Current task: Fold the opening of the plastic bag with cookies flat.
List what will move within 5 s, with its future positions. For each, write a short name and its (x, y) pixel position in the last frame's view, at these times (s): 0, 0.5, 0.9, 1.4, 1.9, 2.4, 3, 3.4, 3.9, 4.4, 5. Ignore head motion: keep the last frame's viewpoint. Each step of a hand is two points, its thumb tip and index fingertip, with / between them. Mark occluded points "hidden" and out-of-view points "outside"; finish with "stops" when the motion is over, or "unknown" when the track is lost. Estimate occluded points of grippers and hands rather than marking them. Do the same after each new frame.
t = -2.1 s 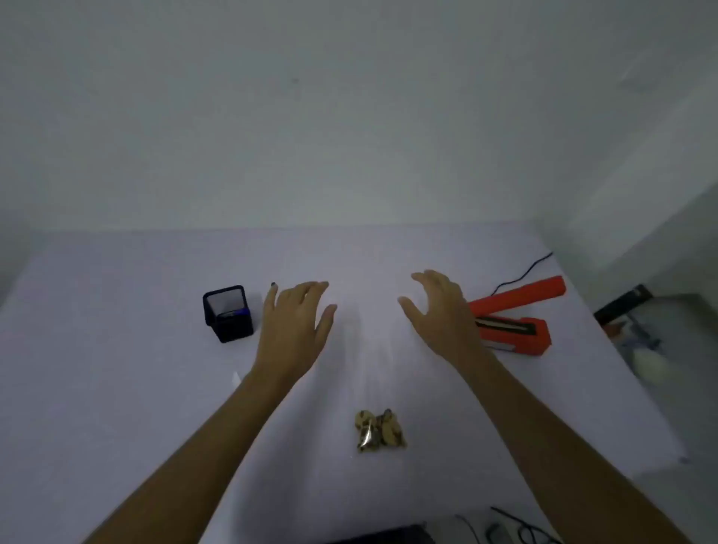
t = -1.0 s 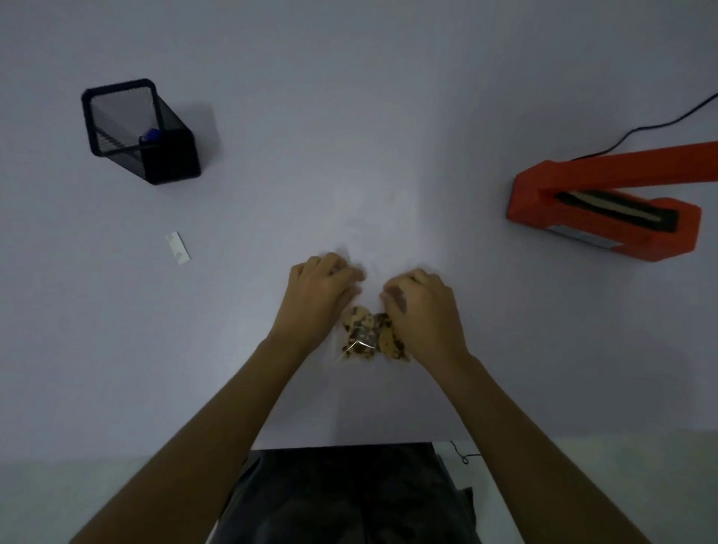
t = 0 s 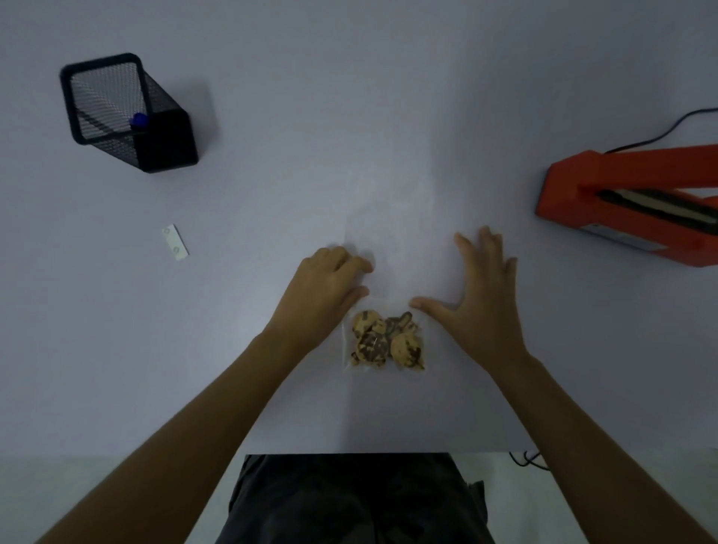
left hand: (361, 288)/(365, 266) (370, 300)/(360, 228) (369, 298)/(357, 222) (370, 299)/(356, 220) (377, 242)/(381, 194) (336, 203)/(324, 156) (363, 267)/(355, 211) (366, 294)/(354, 214) (371, 293)/(356, 211) stops
right hand: (413, 296)/(461, 235) (412, 296)/(459, 236) (375, 253)/(393, 209) (391, 218)/(415, 177) (401, 213)/(421, 175) (401, 213)/(422, 175) (400, 212)/(422, 173) (375, 261)/(408, 194) (398, 236)/(414, 189) (414, 189)/(432, 149) (415, 273)/(431, 218)

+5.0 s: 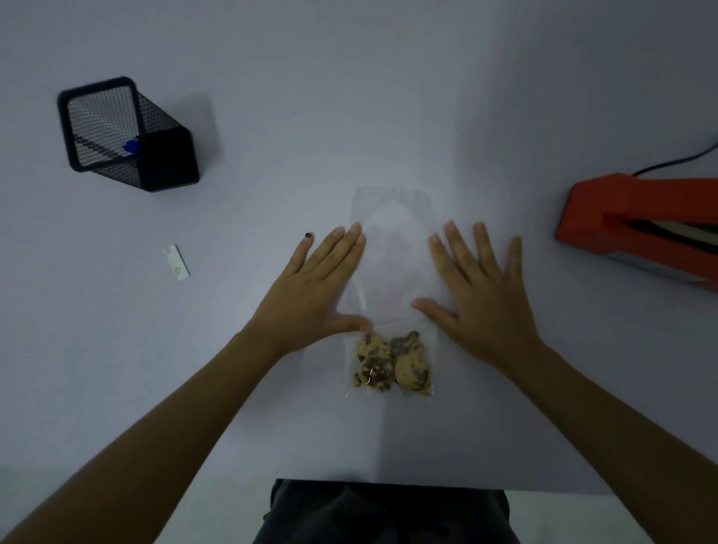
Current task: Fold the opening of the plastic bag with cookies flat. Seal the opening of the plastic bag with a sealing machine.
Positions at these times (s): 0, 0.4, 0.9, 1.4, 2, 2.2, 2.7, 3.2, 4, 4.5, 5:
clear plastic bag of cookies: (390, 298) (391, 299) (395, 294) (407, 297) (396, 295) (398, 298) (400, 305) (398, 300) (635, 365) (680, 355) (672, 354)
left hand: (374, 325)/(357, 237) (373, 325)/(358, 236) (378, 273)/(378, 216) (399, 300)/(405, 242) (355, 253)/(329, 183) (372, 267)/(344, 232) (371, 283)/(340, 241) (375, 266)/(375, 268) (613, 316)/(616, 338) (669, 277)/(677, 293) (680, 264)/(673, 282)
right hand: (419, 299)/(439, 240) (413, 316)/(440, 245) (417, 317)/(438, 248) (416, 317)/(440, 249) (417, 317)/(441, 247) (416, 316)/(441, 246) (417, 318)/(443, 247) (412, 314)/(445, 238) (711, 360)/(695, 350) outside outside

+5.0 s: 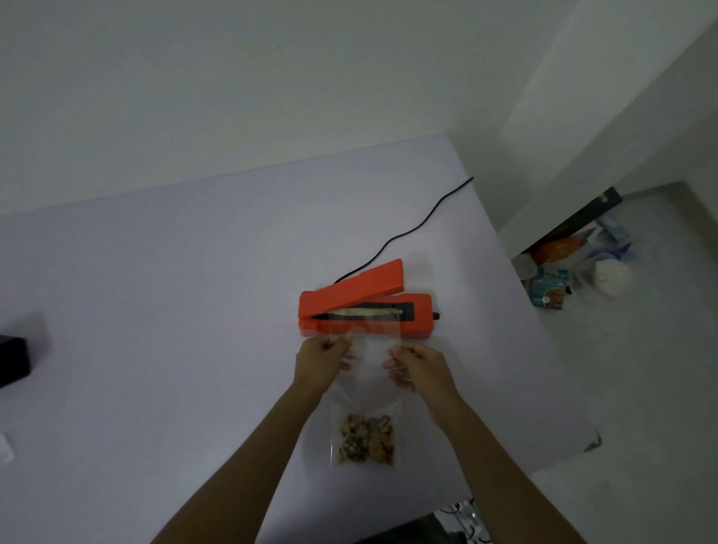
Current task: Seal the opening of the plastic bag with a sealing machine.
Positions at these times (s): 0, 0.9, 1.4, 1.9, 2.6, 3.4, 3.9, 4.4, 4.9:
left hand: (347, 335)/(352, 346) (346, 332)/(350, 346) (344, 332)/(350, 345) (344, 333)/(351, 347) (352, 371)/(346, 372) (337, 400)/(332, 400) (337, 401)/(332, 400) (337, 399)/(332, 401) (289, 341)/(282, 326)
right hand: (393, 349)/(388, 356) (435, 266)/(427, 269) (396, 273)/(405, 256) (424, 299)/(429, 290) (420, 306)/(438, 295) (420, 304)/(447, 296) (422, 306)/(448, 298) (421, 305)/(450, 299) (428, 339)/(414, 355)

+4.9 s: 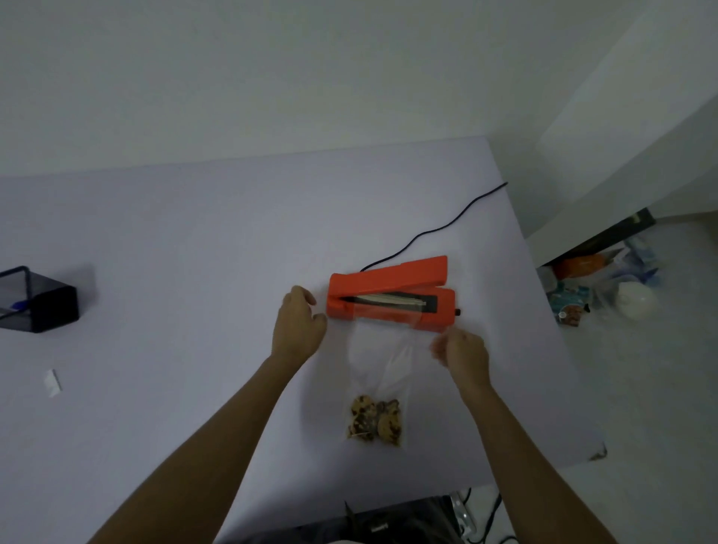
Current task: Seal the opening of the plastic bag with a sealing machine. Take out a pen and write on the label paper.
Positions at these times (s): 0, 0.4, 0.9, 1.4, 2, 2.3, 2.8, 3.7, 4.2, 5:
clear plastic bag of cookies: (378, 377) (378, 377) (380, 372) (376, 366) (352, 352) (299, 348) (205, 379) (194, 395) stops
blue marker pen: (17, 307) (17, 307) (17, 307) (17, 307) (17, 307) (17, 307) (17, 307) (17, 307) (17, 307) outside
left hand: (317, 318)/(312, 304) (344, 300)/(350, 271) (331, 302)/(339, 279) (333, 300)/(339, 281) (333, 307)/(321, 267) (275, 372)/(299, 364) (174, 403)/(190, 397) (141, 380)/(132, 380) outside outside
right hand: (448, 333)/(433, 346) (407, 336)/(405, 339) (407, 327)/(400, 333) (398, 323)/(390, 326) (375, 329)/(365, 335) (321, 331)/(311, 336) (220, 336)/(215, 343) (213, 330)/(229, 311) outside/(11, 295) outside

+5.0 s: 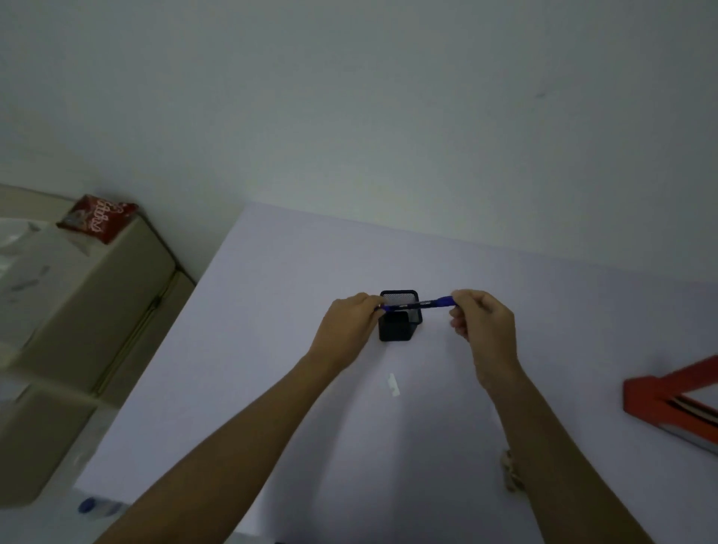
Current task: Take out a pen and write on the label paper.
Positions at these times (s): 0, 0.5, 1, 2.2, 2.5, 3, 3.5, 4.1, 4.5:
blue marker pen: (418, 304) (418, 304) (450, 295) (518, 352) (506, 372) (404, 430) (383, 441) (386, 441) (394, 418)
small blue pen cap: (384, 307) (379, 317) (409, 308) (341, 348) stops
left hand: (378, 310)/(381, 300) (392, 316)/(395, 305) (401, 313)/(396, 318) (341, 351)/(335, 356) (339, 347)/(328, 343) (368, 364)/(375, 360) (391, 370)/(389, 360) (398, 380)/(394, 377) (398, 377)/(402, 380)
right hand: (458, 295)/(452, 298) (449, 281)/(450, 297) (415, 281)/(421, 303) (483, 325)/(472, 345) (467, 348)/(459, 355) (401, 419)/(397, 401) (392, 438)/(395, 398) (389, 432)/(395, 403) (394, 400)/(405, 393)

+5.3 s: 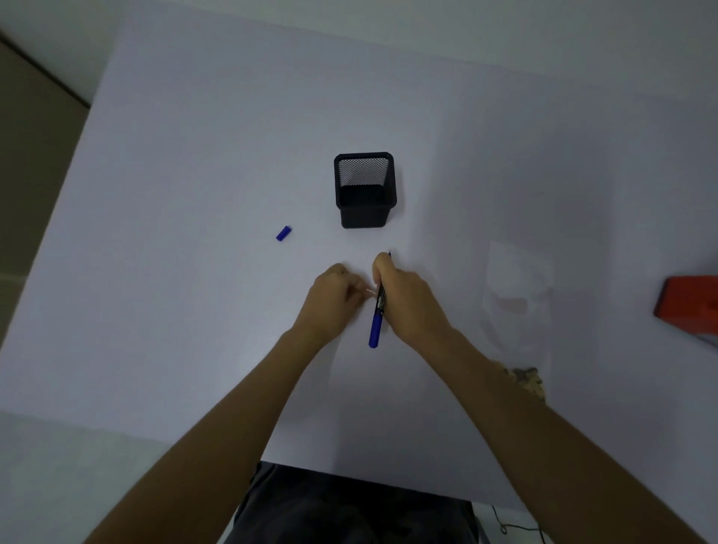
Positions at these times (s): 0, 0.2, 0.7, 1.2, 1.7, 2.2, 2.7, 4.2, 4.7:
blue marker pen: (380, 303) (378, 297) (373, 296) (384, 306) (407, 275) (403, 260) stops
left hand: (363, 287)/(366, 287) (363, 283)/(369, 283) (368, 300)/(364, 288) (369, 307)/(366, 294) (366, 304)/(368, 288) (366, 305)/(363, 289) (367, 310)/(363, 292) (362, 305)/(362, 297) (361, 302)/(360, 295)
right hand: (382, 290)/(382, 282) (383, 276)/(380, 272) (380, 285)/(374, 285) (368, 269)/(370, 278) (370, 252)/(383, 269) (376, 259)/(381, 272) stops

